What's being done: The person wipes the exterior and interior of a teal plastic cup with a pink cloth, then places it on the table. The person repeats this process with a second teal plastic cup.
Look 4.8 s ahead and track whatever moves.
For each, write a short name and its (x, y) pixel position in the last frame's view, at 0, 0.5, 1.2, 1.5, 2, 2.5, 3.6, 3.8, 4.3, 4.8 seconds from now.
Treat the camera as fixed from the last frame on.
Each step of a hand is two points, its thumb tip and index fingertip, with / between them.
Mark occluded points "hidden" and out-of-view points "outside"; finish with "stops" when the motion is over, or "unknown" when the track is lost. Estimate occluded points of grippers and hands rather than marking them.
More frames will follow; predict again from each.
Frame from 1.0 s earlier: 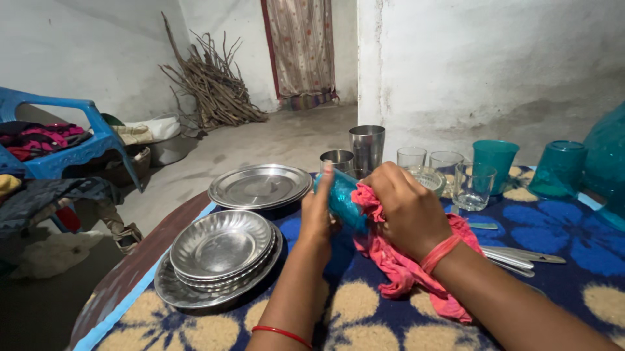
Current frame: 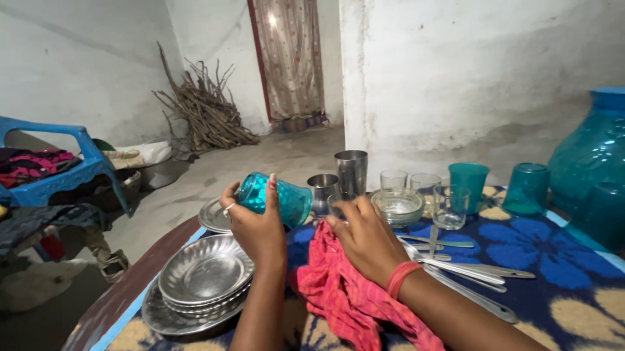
teal plastic cup: (276, 199) (415, 166) (526, 201) (527, 202) (532, 208) (538, 215) stops
teal plastic cup: (468, 186) (468, 186) (468, 186) (468, 186) (468, 186) (469, 182) (339, 156) (304, 180) (289, 208) (297, 198)
pink cloth: (342, 291) (363, 268) (363, 268) (363, 268) (363, 268) (363, 268) (363, 268) (363, 268) (345, 272) (337, 248)
left hand: (272, 177)/(235, 183) (440, 160)/(397, 134) (514, 199)/(490, 176) (509, 198)/(487, 178) (486, 190)/(473, 176) (467, 186)/(455, 175) (303, 144)/(329, 156) (272, 167)/(293, 168) (257, 197)/(277, 192) (281, 187)/(319, 191)
right hand: (330, 219)/(335, 205) (403, 197)/(421, 136) (511, 205)/(545, 164) (510, 205)/(540, 168) (516, 186)/(512, 180) (482, 183)/(482, 181) (366, 169)/(364, 155) (337, 186)/(339, 157) (341, 265)/(325, 215) (332, 237)/(316, 220)

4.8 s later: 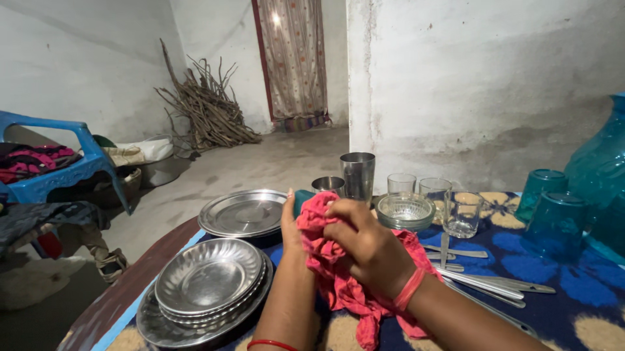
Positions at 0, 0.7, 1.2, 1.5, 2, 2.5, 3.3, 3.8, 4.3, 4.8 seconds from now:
teal plastic cup: (305, 204) (304, 206) (310, 206) (308, 203) (322, 207) (315, 218) (291, 217) (294, 216) (318, 213) (319, 204)
pink cloth: (352, 263) (348, 253) (354, 254) (355, 253) (369, 259) (377, 248) (335, 239) (334, 234) (343, 247) (347, 251)
left hand: (289, 193)/(327, 197) (292, 196)/(325, 200) (298, 193)/(337, 200) (303, 192)/(340, 199) (323, 191)/(330, 197) (294, 187)/(310, 196) (256, 198)/(289, 193) (262, 197)/(300, 189) (287, 189)/(316, 194) (287, 186)/(324, 188)
right hand: (341, 247)/(326, 229) (346, 253)/(323, 224) (354, 239)/(331, 220) (350, 236)/(330, 215) (354, 238)/(341, 228) (343, 244)/(343, 246) (332, 268)/(326, 201) (338, 253)/(342, 207) (348, 239)/(345, 212) (353, 224)/(345, 208)

